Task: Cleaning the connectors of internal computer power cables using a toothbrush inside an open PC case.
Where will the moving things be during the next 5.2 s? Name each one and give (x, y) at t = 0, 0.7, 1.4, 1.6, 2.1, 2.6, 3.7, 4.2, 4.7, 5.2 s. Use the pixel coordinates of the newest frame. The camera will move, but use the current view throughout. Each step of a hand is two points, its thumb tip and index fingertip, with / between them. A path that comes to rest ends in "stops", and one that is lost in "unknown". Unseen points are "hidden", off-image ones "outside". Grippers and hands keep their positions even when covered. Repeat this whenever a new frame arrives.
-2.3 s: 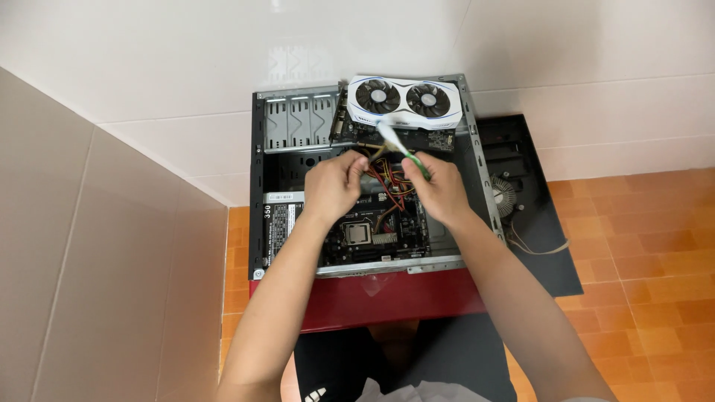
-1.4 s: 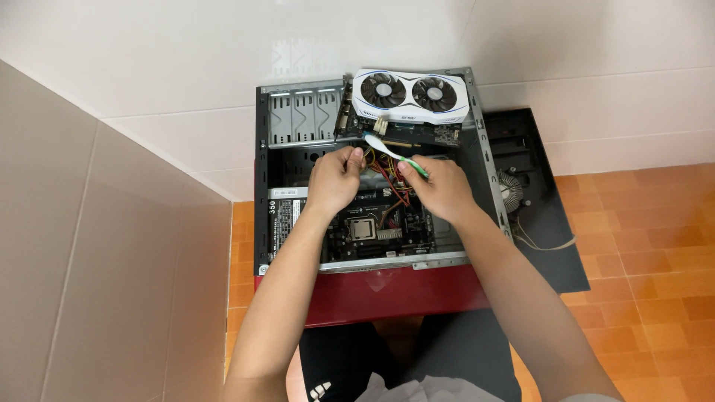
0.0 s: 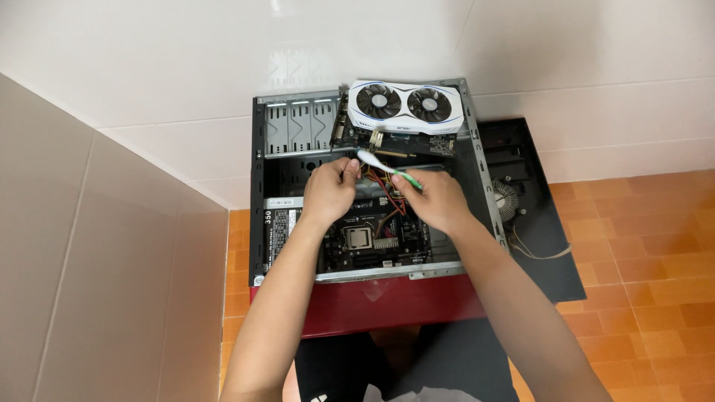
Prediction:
white and green toothbrush: (392, 171) (396, 170) (392, 174) (391, 176) (395, 171) (394, 168) (479, 135) (465, 140) (418, 153) (390, 177)
bundle of multicolored power cables with connectors: (377, 180) (379, 181) (378, 181) (376, 181) (379, 181) (381, 182) (379, 184) (366, 186) (368, 178) (371, 197)
left hand: (351, 161)/(359, 183) (350, 159)/(357, 181) (342, 159)/(357, 164) (340, 163)/(360, 151) (355, 156)/(362, 153) (363, 169)/(366, 176) (392, 224)/(385, 224) (417, 219)/(420, 195) (410, 200)/(407, 190) (369, 175)/(367, 170)
right hand: (396, 175)/(413, 202) (396, 173)/(417, 201) (395, 178)/(416, 203) (395, 178)/(415, 204) (396, 175)/(406, 199) (398, 178)/(404, 198) (470, 153)/(457, 164) (456, 161)/(453, 169) (414, 173)/(428, 183) (398, 185)/(416, 205)

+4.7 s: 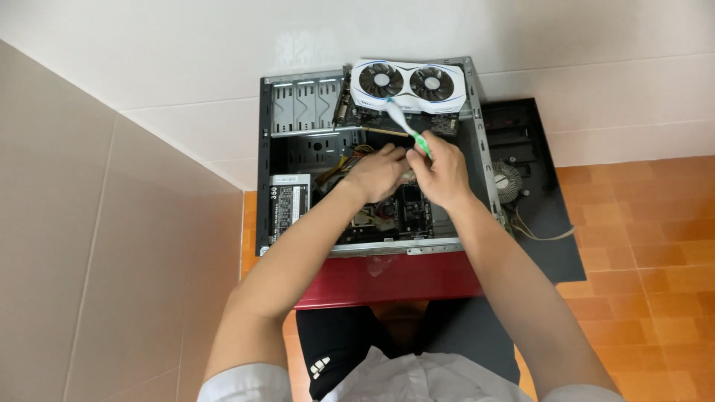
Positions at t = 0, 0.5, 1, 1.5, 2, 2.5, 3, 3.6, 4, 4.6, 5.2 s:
white and green toothbrush: (413, 133) (386, 156) (389, 152) (388, 157) (388, 157) stops
bundle of multicolored power cables with connectors: (366, 159) (368, 177) stops
left hand: (406, 180)/(405, 171) (366, 155)/(365, 150) (364, 152)/(358, 161) (367, 152)/(360, 160) (369, 152)/(361, 163) (365, 152)/(360, 164) (365, 153)/(361, 166) (366, 151)/(362, 165) (365, 152)/(360, 165) (358, 148)/(362, 159) (361, 149)/(364, 160)
right hand: (409, 152)/(422, 162) (393, 164)/(410, 184) (394, 158)/(412, 184) (392, 160)/(411, 185) (393, 160)/(411, 185) (394, 159)/(413, 184) stops

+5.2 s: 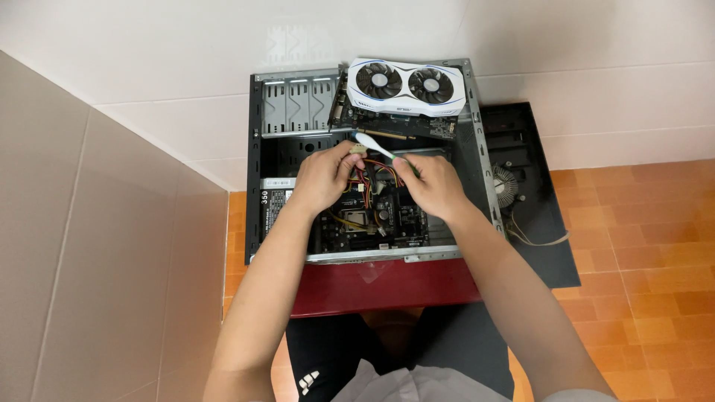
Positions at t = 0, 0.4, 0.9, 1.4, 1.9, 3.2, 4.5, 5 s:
white and green toothbrush: (388, 154) (386, 158) (386, 160) (391, 161) (402, 149) (391, 150) (388, 158) (389, 159)
left hand: (358, 152)/(361, 163) (360, 152)/(361, 164) (365, 161)/(365, 174) (384, 176)/(381, 188) (383, 177)/(383, 171) (362, 151)/(365, 157) stops
right hand: (395, 159)/(416, 187) (393, 162)/(416, 189) (394, 161)/(415, 190) (388, 168)/(401, 185) (398, 158)/(407, 178) (399, 153)/(414, 183) (396, 163)/(417, 186) (395, 161)/(416, 189)

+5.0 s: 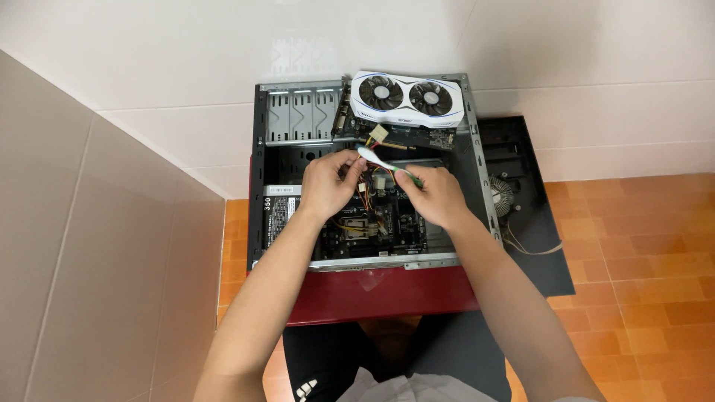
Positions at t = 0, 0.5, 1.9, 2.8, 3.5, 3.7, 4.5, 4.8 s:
white and green toothbrush: (391, 168) (395, 160) (413, 150) (408, 160) (404, 165) (403, 168) (391, 167) (389, 168)
bundle of multicolored power cables with connectors: (366, 178) (366, 176) (366, 169) (371, 179) (373, 189) (372, 191) (368, 181) (365, 180)
left hand: (362, 160)/(365, 162) (360, 158)/(365, 159) (349, 155)/(360, 155) (381, 182)/(370, 170) (384, 194)/(377, 182) (387, 197)/(377, 185) (376, 169)/(369, 164) (370, 163)/(367, 158)
right hand: (397, 170)/(417, 198) (402, 164)/(421, 193) (400, 176)/(403, 170) (395, 169)/(394, 178) (389, 178)/(394, 185) (387, 183)/(392, 186) (395, 172)/(411, 197) (391, 174)/(412, 198)

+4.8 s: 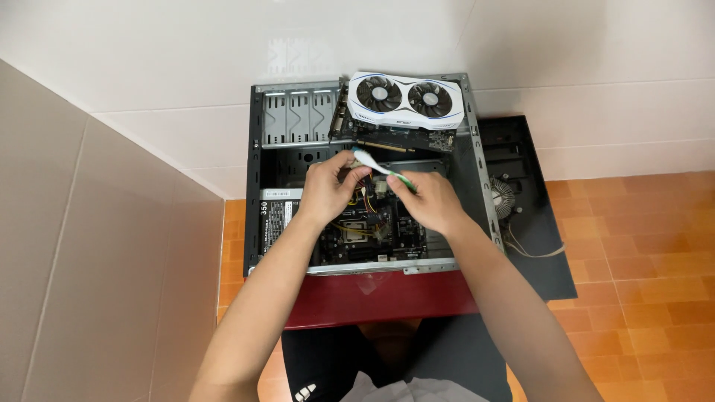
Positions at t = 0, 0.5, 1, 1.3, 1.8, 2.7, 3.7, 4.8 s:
left hand: (368, 167)/(364, 162) (367, 167)/(350, 149) stops

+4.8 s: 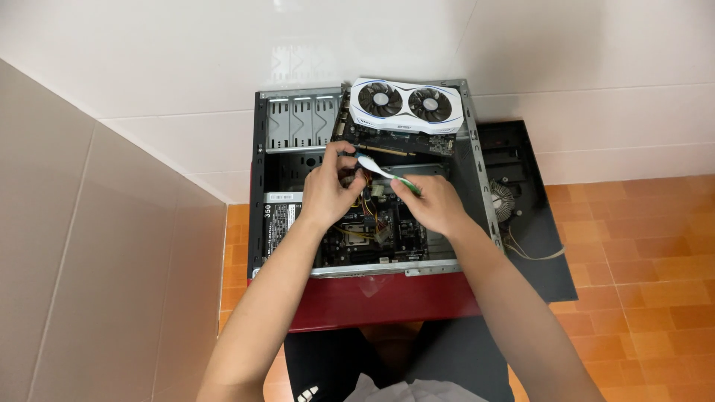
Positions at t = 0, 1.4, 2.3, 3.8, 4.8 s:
white and green toothbrush: (391, 176) (392, 176) (395, 172) (392, 179) (402, 165)
left hand: (357, 176)/(351, 152) (362, 169)/(352, 150) (360, 170)/(351, 152) (381, 199)/(377, 185) (380, 192)/(373, 199)
right hand: (394, 179)/(418, 205) (393, 181)/(417, 206) (397, 174)/(419, 203) (389, 192)/(392, 211) (401, 176)/(407, 189)

